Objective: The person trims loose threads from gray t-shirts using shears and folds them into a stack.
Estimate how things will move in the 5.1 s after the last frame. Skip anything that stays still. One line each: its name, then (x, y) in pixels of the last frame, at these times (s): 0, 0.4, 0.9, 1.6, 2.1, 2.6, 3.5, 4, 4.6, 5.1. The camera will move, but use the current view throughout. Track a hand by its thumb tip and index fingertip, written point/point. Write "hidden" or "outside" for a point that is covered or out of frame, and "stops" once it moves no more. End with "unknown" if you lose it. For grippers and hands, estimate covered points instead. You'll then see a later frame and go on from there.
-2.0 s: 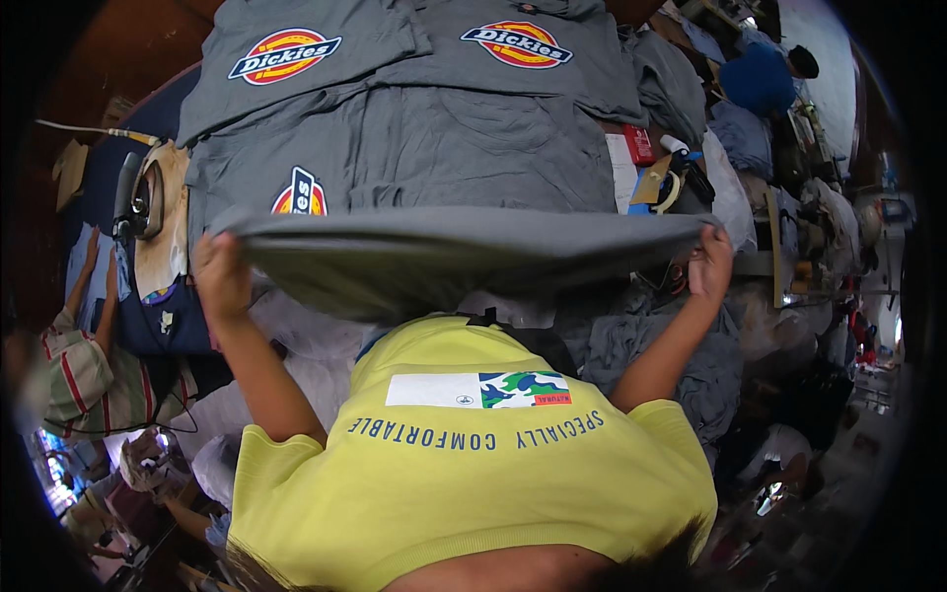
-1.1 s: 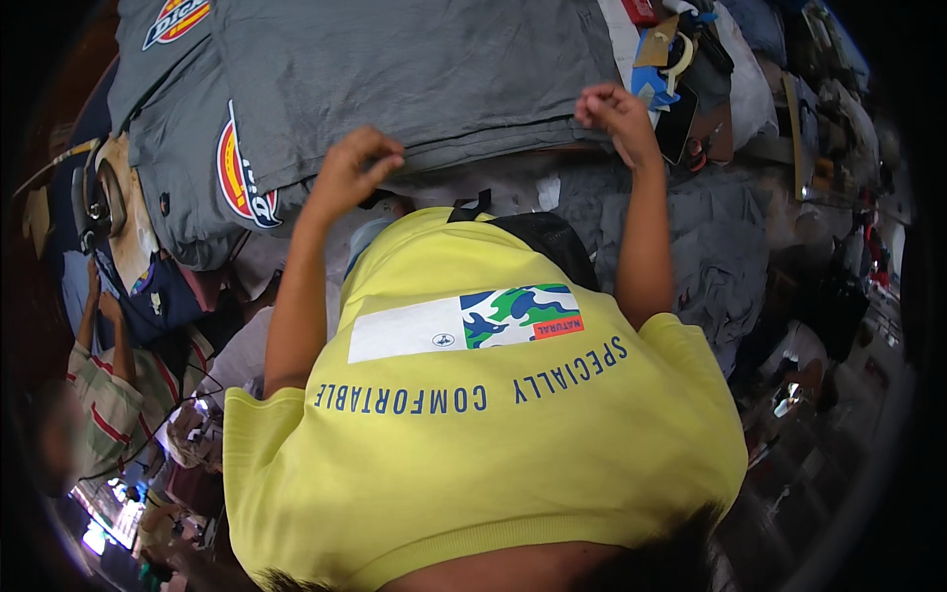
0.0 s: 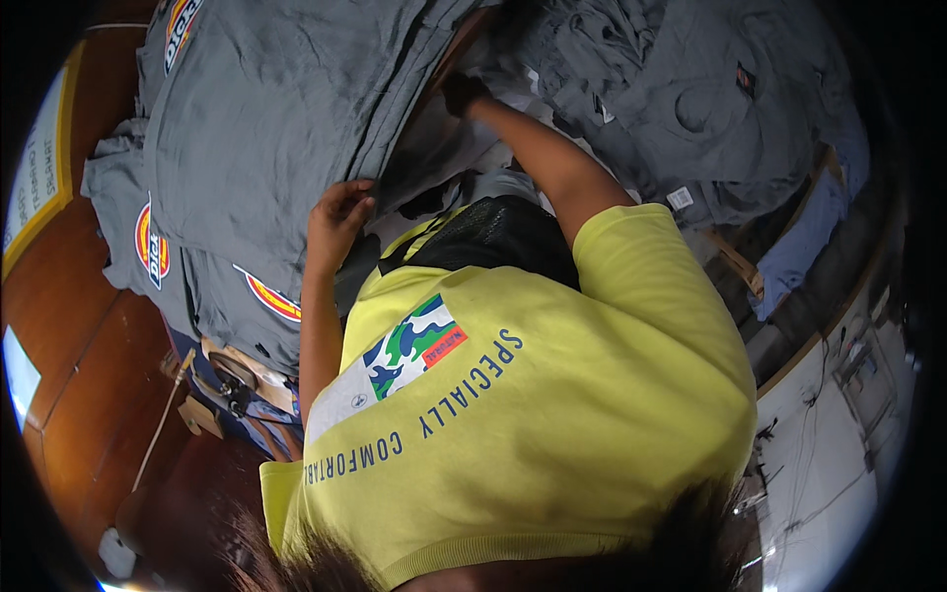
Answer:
gray Dickies t-shirt: (281, 111) (269, 128) (248, 140) (251, 130) (255, 97) (253, 99) (253, 175) (274, 143) (331, 128) (264, 129)
left hand: (369, 202)/(366, 187) (349, 197)/(334, 190) (326, 190)/(320, 190) (351, 202)/(327, 195) (338, 189)/(334, 181) (320, 179)/(315, 182) (272, 207)/(267, 175) (256, 225)/(251, 189) (248, 261)/(241, 224) (227, 229)/(237, 188)
right hand: (451, 99)/(440, 82) (455, 145)/(447, 136) (371, 150)/(345, 131) (370, 155)/(363, 151) (399, 156)/(383, 154) (377, 199)/(361, 194) (263, 217)/(249, 200) (365, 184)/(344, 163) (351, 160)/(327, 124) (255, 66)/(243, 92)

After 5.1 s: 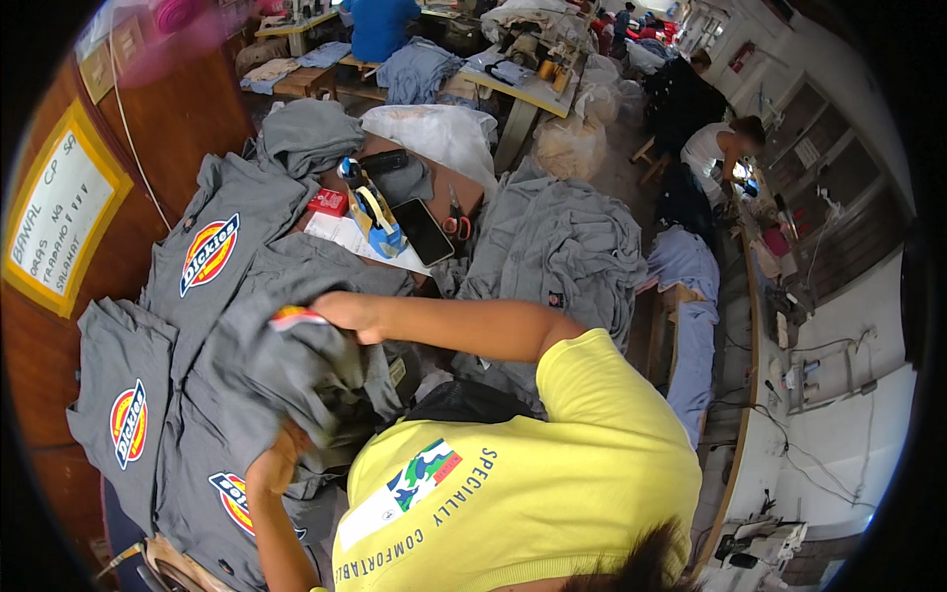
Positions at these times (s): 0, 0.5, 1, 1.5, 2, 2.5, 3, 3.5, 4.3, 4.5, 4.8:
gray Dickies t-shirt: (296, 363) (319, 431) (262, 360) (257, 356) (230, 317) (132, 318) (252, 365) (73, 505) (302, 374) stops
left hand: (255, 421)/(260, 399) (182, 480)/(172, 453) (128, 374)/(114, 372) (333, 345)/(312, 324) (137, 276)/(138, 198) unknown
right hand: (303, 322)/(290, 335) (402, 275)/(395, 260) (313, 283)/(298, 270) (336, 324)/(321, 318) (285, 418)/(267, 410) (292, 150)/(289, 141) (270, 130)/(252, 131) (310, 41)/(288, 43) (348, 387)/(321, 371) (358, 389)/(329, 367) (378, 337)/(362, 301)

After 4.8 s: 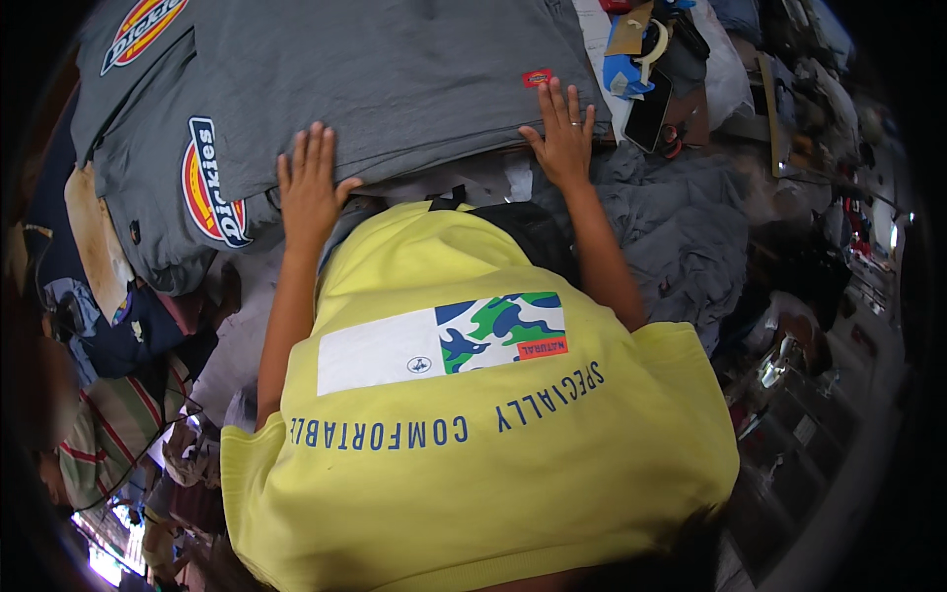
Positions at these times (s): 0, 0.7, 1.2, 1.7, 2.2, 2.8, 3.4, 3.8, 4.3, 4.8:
gray Dickies t-shirt: (400, 81) (404, 78) (395, 64) (375, 48) (357, 107) (375, 100) (390, 114) (395, 98) (397, 211) (405, 170)
left hand: (361, 179)/(330, 131) (227, 189)/(212, 178) (214, 126)/(206, 124) (187, 119)/(178, 125) (279, 284)/(280, 280) (246, 216)/(240, 211) (241, 222)/(229, 225) (273, 115)/(271, 107) (168, 301)/(230, 247) (170, 244)/(218, 215)
right hand: (519, 128)/(543, 86) (585, 108)/(599, 99) (587, 57)/(590, 51) (566, 31)/(575, 35) (530, 202)/(539, 203) (528, 136)/(529, 117) (561, 117)/(560, 117) (506, 28)/(491, 28) (645, 130)/(536, 105) (638, 103)/(573, 101)

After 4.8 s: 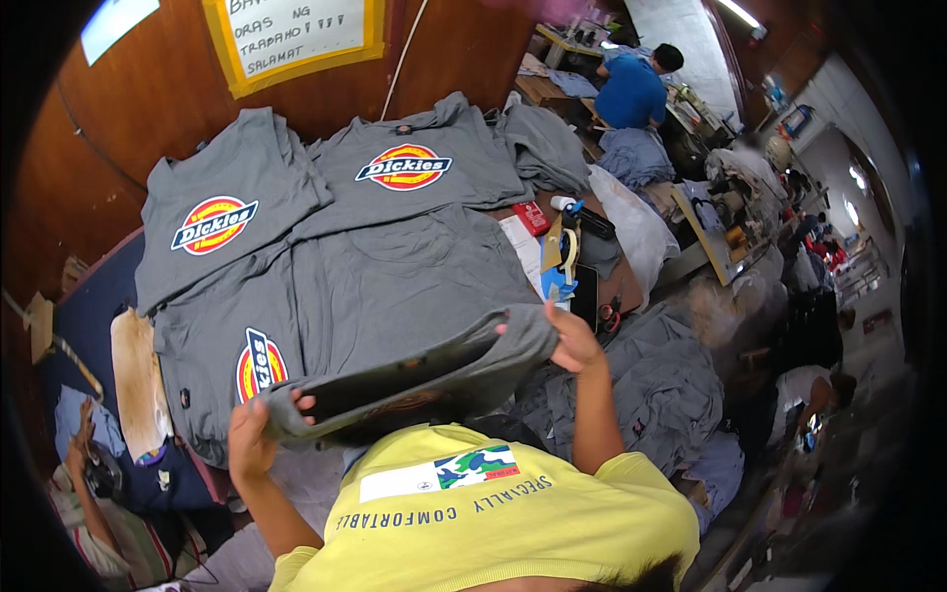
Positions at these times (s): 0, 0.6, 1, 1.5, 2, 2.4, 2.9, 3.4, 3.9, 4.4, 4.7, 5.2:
gray Dickies t-shirt: (414, 385) (392, 318) (428, 307) (413, 317) (416, 331) (412, 328) (411, 330) (406, 328) (397, 332) stops
red-and-black-handled shears: (611, 312) (611, 312) (611, 312) (615, 307) (617, 302) (617, 296) (630, 279) (497, 301) (620, 290) (613, 310) (604, 311) (604, 311)
left hand: (260, 400)/(292, 395) (255, 260)/(256, 273) (424, 317)/(425, 329) (408, 316)/(401, 309) (424, 336)/(418, 322) (419, 332)/(425, 334) (427, 343)/(431, 346) (432, 334)/(434, 338) (270, 303)/(277, 304) (304, 253)/(298, 249) (264, 293)/(267, 290) (189, 383)/(184, 388)
right hand: (551, 303)/(514, 318) (499, 231)/(478, 228) (443, 338)/(455, 326) (604, 288)/(599, 289) (611, 305)/(620, 300) (611, 313)/(619, 306) (615, 296)/(625, 277) (492, 319)/(493, 296) (616, 294)/(625, 283) (606, 302)/(609, 303) (528, 346)/(528, 353) (467, 350)/(476, 358)

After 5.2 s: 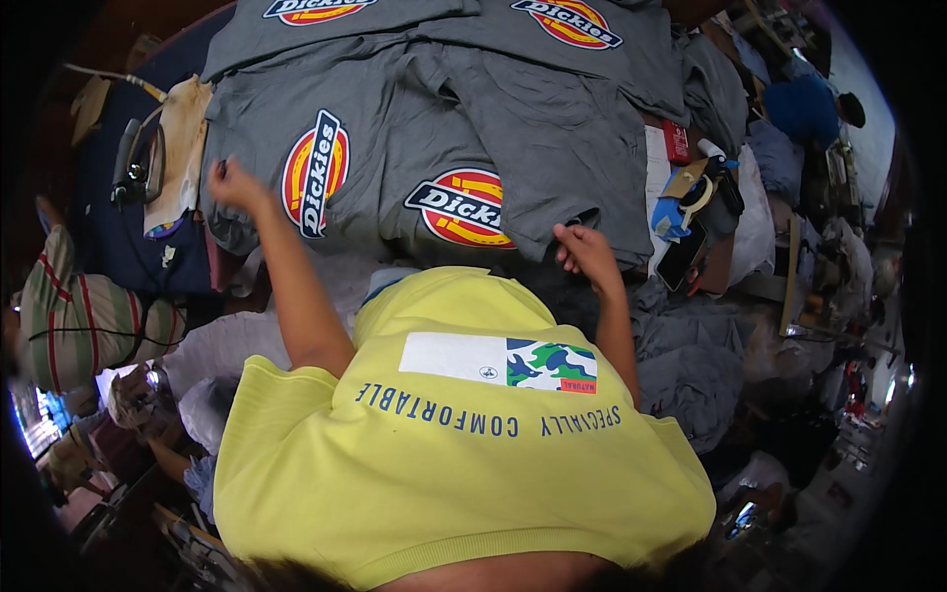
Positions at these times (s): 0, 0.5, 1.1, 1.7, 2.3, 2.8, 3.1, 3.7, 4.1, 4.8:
gray Dickies t-shirt: (488, 170) (493, 177) (473, 210) (481, 183) (477, 192) (474, 194) (481, 193) (482, 194) (502, 193) (525, 187)
left hand: (232, 157)/(224, 162) (427, 101)/(433, 116) (258, 123)/(288, 123) (338, 149)/(343, 152) (346, 254)/(342, 242) (331, 262)/(329, 250) (319, 259)/(306, 250) (316, 252)/(306, 250) (524, 112)/(520, 105) (598, 85)/(594, 101)
right hand: (555, 230)/(558, 243) (605, 229)/(579, 220) (731, 213)/(711, 179) (618, 197)/(609, 198) (570, 276)/(580, 273) (571, 301)/(576, 284) (595, 299)/(606, 286) (609, 285)/(614, 283) (603, 288)/(607, 279) (598, 289)/(599, 290)

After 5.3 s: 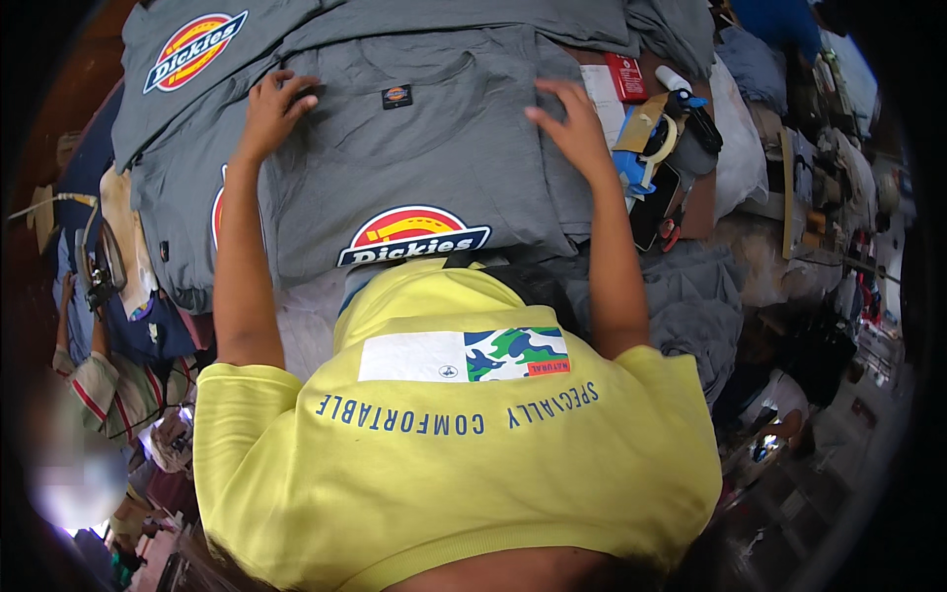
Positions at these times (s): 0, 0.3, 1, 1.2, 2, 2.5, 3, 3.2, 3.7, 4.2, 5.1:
gray Dickies t-shirt: (414, 170) (406, 170) (410, 163) (409, 163) (412, 160) (412, 162) (380, 225) (369, 341) (381, 334) (427, 165) (429, 172)
left hand: (316, 98)/(312, 82) (301, 87)/(286, 79) (298, 64)/(289, 56) (279, 87)/(277, 75) (268, 83)/(262, 82) (291, 76)/(284, 73) (202, 233)/(197, 219) (154, 347)/(145, 337) (181, 363)/(177, 331) (306, 61)/(296, 56) (306, 287)/(298, 270)
right hand: (531, 118)/(543, 90) (479, 56)/(491, 45) (500, 38)/(517, 33) (523, 49)/(537, 40) (530, 48)/(545, 52) (495, 62)/(508, 44) (609, 143)/(615, 134) (717, 311)/(734, 289) (673, 331)/(681, 311) (530, 48)/(542, 43) (558, 265)/(554, 240)

